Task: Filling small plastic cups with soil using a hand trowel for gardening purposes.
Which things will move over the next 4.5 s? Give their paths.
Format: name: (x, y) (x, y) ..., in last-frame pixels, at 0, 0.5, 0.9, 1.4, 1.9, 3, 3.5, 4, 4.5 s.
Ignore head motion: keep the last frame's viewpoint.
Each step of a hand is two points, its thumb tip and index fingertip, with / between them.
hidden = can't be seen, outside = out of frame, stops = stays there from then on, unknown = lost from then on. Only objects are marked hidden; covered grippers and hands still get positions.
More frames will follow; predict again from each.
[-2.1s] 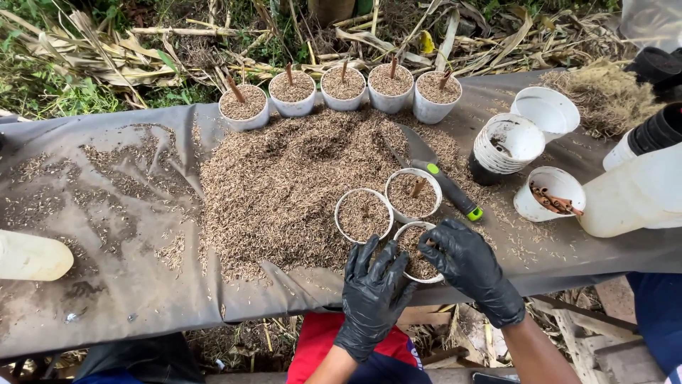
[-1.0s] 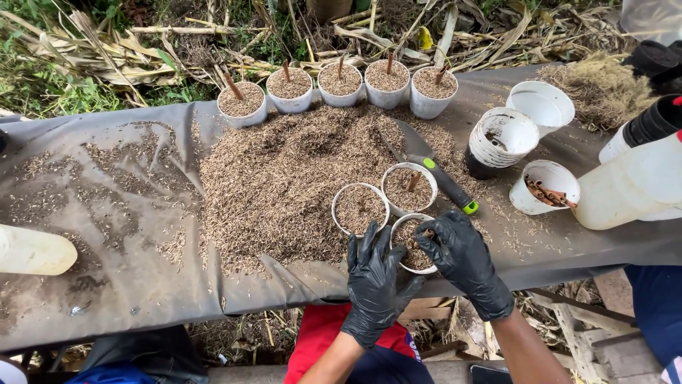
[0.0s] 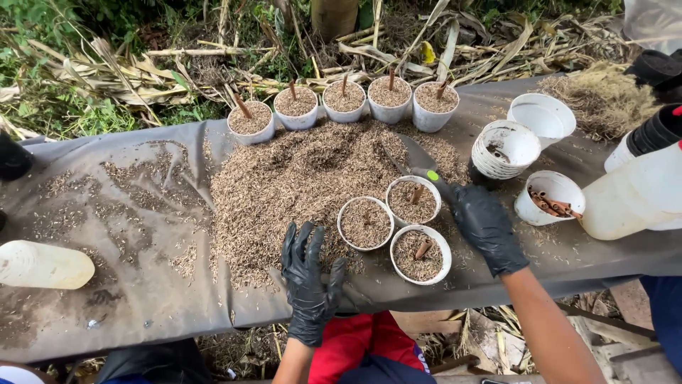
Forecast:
dark hand trowel with green spot: (434, 176) (424, 174) (407, 173) (434, 166) (451, 160) (503, 197) (503, 170) (389, 154) (360, 163)
right hand: (456, 197)/(431, 170) (466, 191)/(450, 171) (444, 194)/(431, 174) (470, 193)/(465, 170) (487, 195)/(486, 173) (570, 207)/(557, 175) (576, 180)/(556, 150) (417, 138)/(423, 150) (392, 156)/(383, 152)

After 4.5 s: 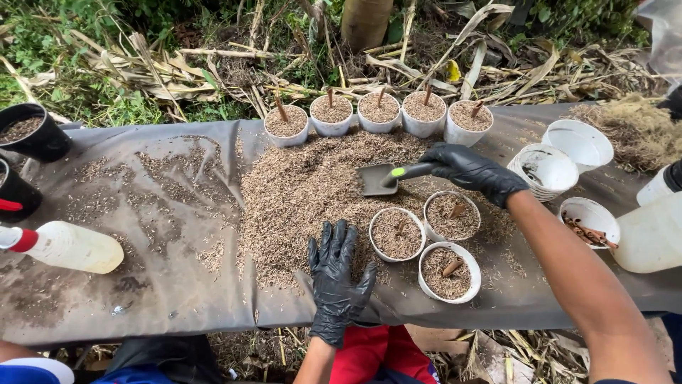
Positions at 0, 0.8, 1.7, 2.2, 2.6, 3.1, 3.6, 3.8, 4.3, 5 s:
dark hand trowel with green spot: (397, 173) (491, 159) (548, 205) (480, 159) (415, 171) (400, 176) (435, 152) (474, 154) (510, 192) (480, 215)
right hand: (429, 168)/(418, 164) (539, 178)/(529, 159) (619, 224)/(607, 194) (526, 158)/(526, 152) (441, 156)/(444, 162) (435, 185)/(433, 178) (472, 172)/(470, 160) (518, 177)/(506, 160) (568, 214)/(552, 190) (547, 213)/(532, 197)

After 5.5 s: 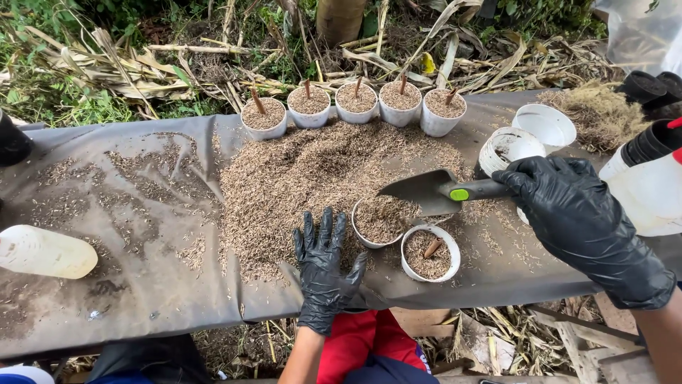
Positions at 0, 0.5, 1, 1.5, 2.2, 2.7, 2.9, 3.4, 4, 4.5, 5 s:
dark hand trowel with green spot: (455, 194) (456, 192) (474, 202) (462, 195) (457, 187) (484, 200) (466, 213) (464, 203) (464, 205) (464, 184) (460, 190)
left hand: (362, 254)/(343, 215) (363, 254)/(342, 216) (363, 254)/(343, 216) (362, 253)/(344, 216) (363, 252)/(344, 215) (362, 253)/(346, 217) (362, 254)/(349, 218) (363, 255)/(351, 220) (364, 256)/(351, 219) (368, 256)/(354, 218) (388, 258)/(381, 218)
right hand: (519, 190)/(500, 171) (527, 187)/(499, 166) (547, 198)/(522, 175) (540, 185)/(504, 165) (531, 180)/(499, 161) (544, 196)/(529, 169) (542, 203)/(504, 188) (548, 187)/(505, 173) (539, 199)/(508, 179) (527, 179)/(512, 161) (541, 186)/(497, 161)

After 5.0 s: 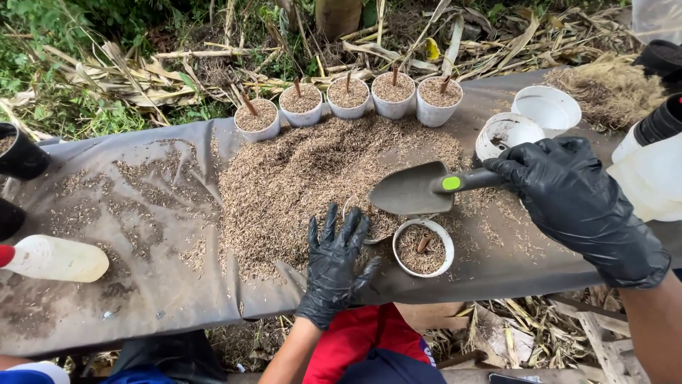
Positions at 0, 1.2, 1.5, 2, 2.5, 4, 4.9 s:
dark hand trowel with green spot: (448, 185) (372, 165) (371, 163) (371, 162) (419, 134) (519, 223) (517, 233)
left hand: (379, 257)/(367, 217) (316, 165)/(303, 155) (330, 147)/(327, 135) (304, 157)/(309, 141) (336, 235)/(321, 196) (398, 293)/(390, 256) (417, 284)/(401, 238)
right hand: (532, 176)/(482, 153) (403, 150)/(409, 160) (402, 162)/(403, 155) (401, 164)/(404, 157) (451, 149)/(450, 137) (585, 249)/(566, 225) (607, 249)/(545, 232)

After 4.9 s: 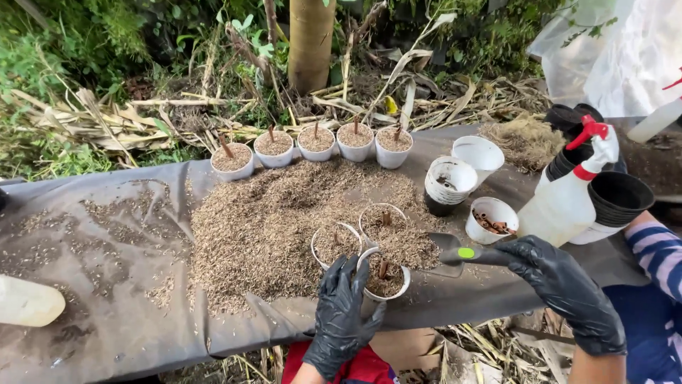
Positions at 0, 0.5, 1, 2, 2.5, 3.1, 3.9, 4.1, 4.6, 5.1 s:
dark hand trowel with green spot: (464, 253) (460, 254) (455, 251) (449, 254) (449, 250) (448, 253) (456, 262) (456, 261) (473, 221) (367, 170)
left hand: (381, 301)/(366, 259) (396, 300)/(368, 249) (397, 302)/(367, 250) (397, 288)/(372, 246) (385, 285)/(375, 245) (409, 289)/(375, 238) (409, 294)/(377, 241) (384, 279)/(376, 242) (372, 297)/(350, 254) (279, 197)/(264, 188)
right hand: (533, 262)/(483, 249) (522, 260)/(489, 247) (516, 255)/(495, 240) (525, 263)/(485, 240) (534, 253)/(483, 230) (518, 258)/(488, 240) (527, 279)/(498, 253) (534, 276)/(500, 252) (530, 240)/(531, 206) (391, 161)/(400, 154)

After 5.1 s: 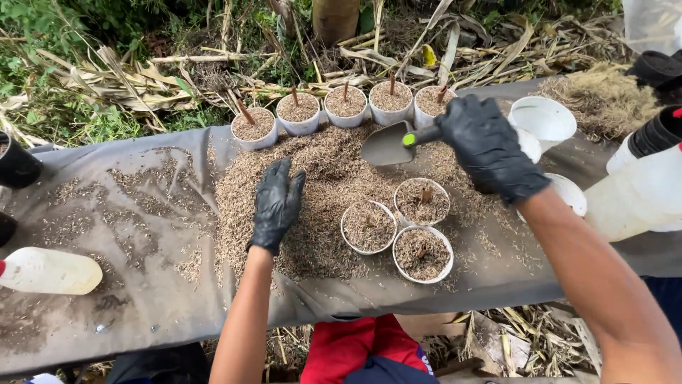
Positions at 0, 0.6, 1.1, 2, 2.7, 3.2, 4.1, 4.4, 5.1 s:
dark hand trowel with green spot: (407, 141) (362, 170) (378, 146) (548, 217) (517, 251) (507, 249) (517, 252) (513, 248) (511, 247)
left hand: (306, 172)/(289, 159) (330, 145)/(329, 140) (295, 208)/(288, 184) (426, 283)/(413, 276) (434, 287)/(420, 274) (434, 287)/(420, 275) (420, 285)/(418, 269) (427, 287)/(421, 271) (431, 285)/(422, 273)
right hand: (436, 131)/(448, 122) (396, 169)/(400, 160) (412, 163)/(417, 152) (610, 252)/(607, 222) (578, 272)/(547, 247) (570, 265)/(555, 238) (579, 272)/(546, 250) (576, 267)/(549, 246) (573, 267)/(559, 242)

